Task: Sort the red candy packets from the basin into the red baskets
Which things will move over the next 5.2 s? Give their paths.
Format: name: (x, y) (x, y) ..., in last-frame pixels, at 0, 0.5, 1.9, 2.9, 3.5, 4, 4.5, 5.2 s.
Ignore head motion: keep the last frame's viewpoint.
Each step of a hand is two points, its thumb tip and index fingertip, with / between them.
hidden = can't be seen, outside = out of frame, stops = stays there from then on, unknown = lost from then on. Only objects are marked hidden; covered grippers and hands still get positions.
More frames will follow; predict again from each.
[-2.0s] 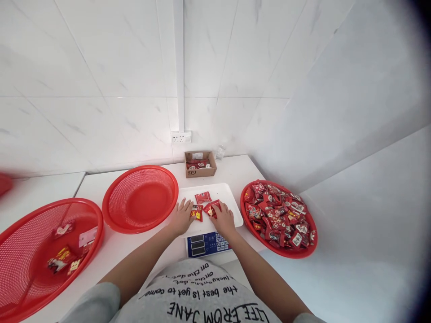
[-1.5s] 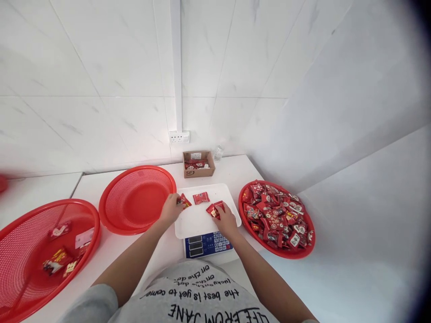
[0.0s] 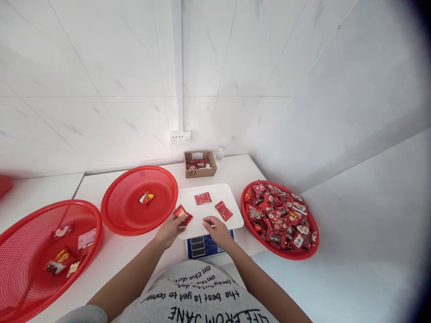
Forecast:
small red candy packet: (182, 214) (157, 196) stops
red candy packet with black and white logo: (224, 211) (218, 212) (145, 200) stops
square red candy packet: (203, 198) (203, 198) (201, 213) (153, 207) (153, 203) stops
left hand: (185, 212)/(186, 214) (190, 215)/(191, 216) (183, 214)/(185, 211) (151, 203)/(154, 203) (163, 206)/(167, 203) (181, 217)/(184, 215) (185, 218)/(186, 217) (206, 224)/(207, 229)
right hand: (205, 222)/(203, 220) (221, 218)/(217, 209) (204, 209)/(199, 208) (209, 230)/(208, 224) (259, 221)/(257, 213) (274, 219)/(278, 210) (275, 211)/(275, 205) (207, 217)/(208, 225)

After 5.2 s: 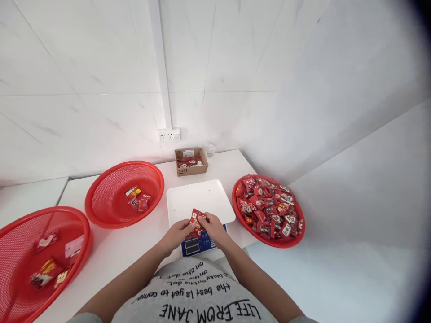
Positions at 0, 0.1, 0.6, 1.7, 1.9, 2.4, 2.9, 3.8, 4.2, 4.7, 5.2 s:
red candy packet with gold pattern: (197, 221) (196, 221) (193, 214) (193, 214) (193, 214) (181, 212) (191, 208) (195, 203) stops
red candy packet with black and white logo: hidden hidden hidden (244, 205) (209, 221) (202, 215) (215, 200) (205, 215) stops
left hand: (197, 222)/(199, 227) (197, 221)/(199, 226) (187, 221)/(181, 210) (197, 224)/(198, 218) (202, 222)/(203, 223) (184, 227)/(187, 219) (189, 224)/(192, 213) (197, 221)/(203, 208) (196, 220)/(201, 209) (194, 221)/(200, 208) (191, 223)/(196, 209)
right hand: (198, 215)/(199, 222) (197, 214)/(199, 222) (226, 215)/(225, 210) (251, 201)/(248, 204) (215, 213)/(214, 217) (206, 217)/(206, 211) (207, 215)/(205, 205) (235, 216)/(232, 209) (269, 216)/(271, 213) (276, 212)/(275, 215) (226, 203)/(224, 207)

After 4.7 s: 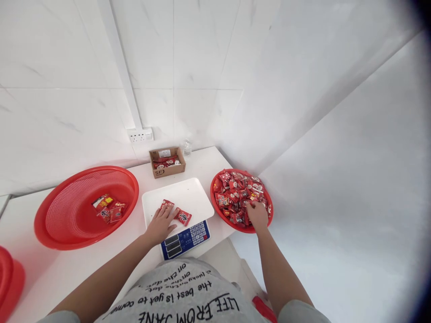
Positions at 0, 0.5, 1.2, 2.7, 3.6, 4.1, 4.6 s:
red candy packet with black and white logo: (182, 216) (182, 216) (186, 211) (183, 208) stops
small dark red candy packet: hidden (201, 204) (179, 203) (171, 198) (169, 201) stops
left hand: (174, 224)/(179, 210) (170, 227)/(175, 212) (171, 232)/(174, 215) (180, 212)/(180, 199) (175, 218)/(173, 205) (177, 219)/(175, 206) (174, 222)/(172, 208)
right hand: (248, 203)/(248, 206) (203, 201)/(203, 204) (188, 215)/(184, 207) (232, 216)/(230, 209) (246, 204)/(249, 196) (232, 202)/(235, 196) (237, 196)/(234, 196)

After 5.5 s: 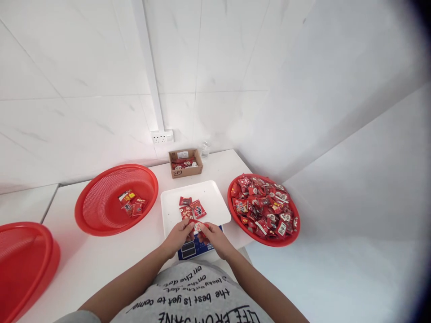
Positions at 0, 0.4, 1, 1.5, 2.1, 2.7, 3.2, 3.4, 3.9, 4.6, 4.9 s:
red candy packet with gold pattern: (186, 213) (187, 217) (192, 220) (189, 218) (191, 225) (184, 221) (189, 222) (189, 222) (189, 222) (195, 215) (195, 215)
red candy packet with black and white logo: (198, 210) (198, 210) (198, 210) (198, 210) (197, 210) (193, 207) (187, 203) stops
small dark red candy packet: (185, 201) (185, 201) (185, 201) (185, 201) (185, 201) (185, 201) (185, 201) (185, 201) (185, 201) (181, 209) (182, 210)
red candy packet with white circle: (198, 229) (208, 218) (202, 199) (197, 198) (187, 198) stops
red plastic mesh basket: (116, 200) (116, 200) (116, 200) (116, 200) (116, 200) (116, 200) (106, 225) (101, 239) outside stops
red plastic mesh basket: (24, 272) (24, 272) (24, 272) (24, 272) (24, 272) (24, 272) outside outside (84, 197) (82, 210) (82, 210)
left hand: (196, 223)/(194, 231) (190, 220)/(191, 217) (195, 216)/(194, 202) (187, 225)/(188, 204) (201, 210)/(198, 197) (128, 222)/(121, 213) unknown
right hand: (200, 223)/(199, 231) (207, 212)/(206, 219) (204, 198)/(202, 203) (198, 210)/(195, 201) (210, 217)/(206, 211) (177, 225)/(177, 207) (200, 219)/(201, 206) (207, 222)/(208, 209) (195, 226)/(195, 214) (200, 220)/(199, 212) (199, 221)/(199, 212)

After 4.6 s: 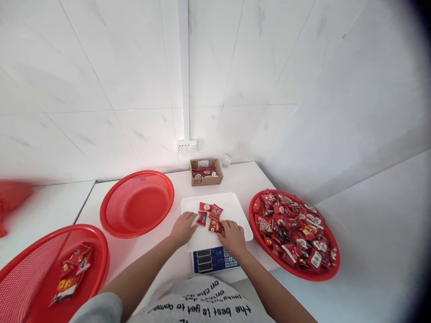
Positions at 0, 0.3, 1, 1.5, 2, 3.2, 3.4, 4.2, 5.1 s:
red candy packet with gold pattern: (216, 226) (215, 227) (216, 228) (216, 228) (216, 229) (214, 230) (214, 230) (218, 232) (197, 245)
red candy packet with black and white logo: (216, 212) (216, 212) (216, 212) (216, 212) (216, 212) (217, 211) (216, 212) hidden (134, 217)
small dark red candy packet: (202, 218) (203, 219) (148, 206) stops
red candy packet with white circle: (205, 207) (205, 207) (205, 207) (207, 207) (187, 214) (165, 226) (161, 228) stops
left hand: (196, 223)/(197, 216) (203, 225)/(202, 218) (172, 219)/(169, 215) (206, 212)/(210, 208) (187, 212)/(184, 211) (172, 223)/(170, 220) (187, 225)/(186, 223) (158, 211)/(161, 210) (201, 240)/(200, 245)
right hand: (220, 232)/(219, 223) (219, 234)/(219, 224) (219, 236)/(220, 224) (221, 236)/(220, 224) (219, 235)/(219, 223) (214, 219)/(212, 218) (215, 216)/(211, 219) (223, 234)/(221, 223) (197, 251)/(194, 240)

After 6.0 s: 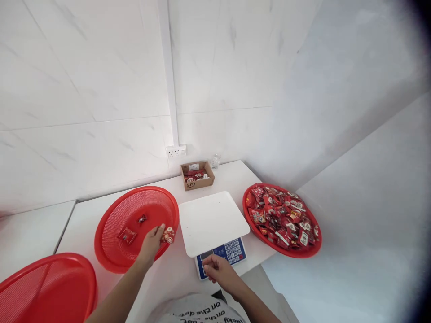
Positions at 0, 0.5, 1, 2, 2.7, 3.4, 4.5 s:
red candy packet with gold pattern: (168, 235) (152, 226) (169, 228) stops
red and white candy packet: hidden hidden hidden hidden (238, 225) (218, 223) (206, 219)
left hand: (166, 224)/(167, 233) (150, 219)/(148, 228) (169, 213)/(160, 209) (233, 232)/(231, 226) (254, 230)/(246, 227) (221, 215)/(220, 220) (210, 227)/(205, 213)
right hand: (203, 268)/(203, 266) (221, 274)/(220, 269) (278, 241)/(276, 232) (302, 216)/(295, 212) (241, 222)/(237, 217) (235, 219)/(233, 217) (231, 230)/(228, 215)

